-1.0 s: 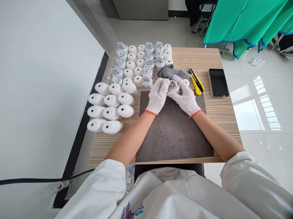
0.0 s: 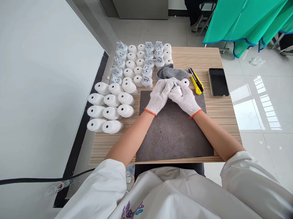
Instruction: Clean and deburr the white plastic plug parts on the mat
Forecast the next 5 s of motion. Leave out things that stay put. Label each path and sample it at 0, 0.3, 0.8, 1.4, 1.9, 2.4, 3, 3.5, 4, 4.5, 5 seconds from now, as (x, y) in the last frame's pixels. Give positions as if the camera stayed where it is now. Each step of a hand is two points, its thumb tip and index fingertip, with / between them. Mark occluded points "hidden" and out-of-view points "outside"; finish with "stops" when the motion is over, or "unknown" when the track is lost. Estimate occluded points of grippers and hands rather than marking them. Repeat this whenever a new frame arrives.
white plastic plug part: (176, 91) (176, 91) (178, 88) (177, 87) (176, 86) (176, 90) (178, 87) (175, 84) (176, 87) stops
left hand: (171, 81)/(175, 84) (171, 81)/(175, 83) (168, 81)/(173, 82) (168, 79)/(172, 84) (171, 84)/(175, 84) (170, 84)/(175, 85) (178, 86)/(175, 77) (171, 83)/(173, 77) (171, 85)/(174, 80) (169, 87)/(175, 88) (166, 80)/(172, 86)
right hand: (167, 94)/(171, 81) (167, 95)/(171, 79) (169, 91)/(175, 77) (170, 92)/(174, 75) (173, 86)/(174, 74) (174, 87)/(171, 79) (174, 86)/(177, 75) (173, 87)/(174, 74) (169, 90)/(173, 79) (168, 94)/(174, 77) (167, 92)/(172, 79)

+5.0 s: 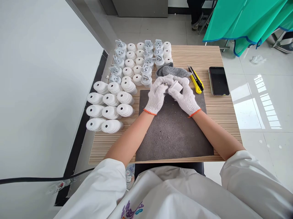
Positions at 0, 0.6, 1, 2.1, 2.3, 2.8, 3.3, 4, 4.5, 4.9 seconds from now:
white plastic plug part: (175, 88) (175, 87) (173, 88) (173, 86) (173, 87) (180, 84) (177, 84) (174, 85) (171, 90) (169, 89)
left hand: (165, 79)/(172, 85) (168, 79)/(171, 81) (165, 80)/(166, 86) (165, 77)/(170, 79) (165, 78)/(170, 79) (169, 81)/(171, 80) (171, 80)/(172, 84) (167, 79)/(169, 81) (164, 82)/(171, 82) (159, 82)/(167, 79)
right hand: (167, 91)/(172, 78) (168, 91)/(173, 75) (165, 92)/(170, 80) (168, 93)/(169, 78) (167, 92)/(171, 78) (189, 74)/(175, 84) (180, 76)/(175, 79) (169, 91)/(173, 76) (172, 83)/(174, 77) (167, 93)/(168, 80)

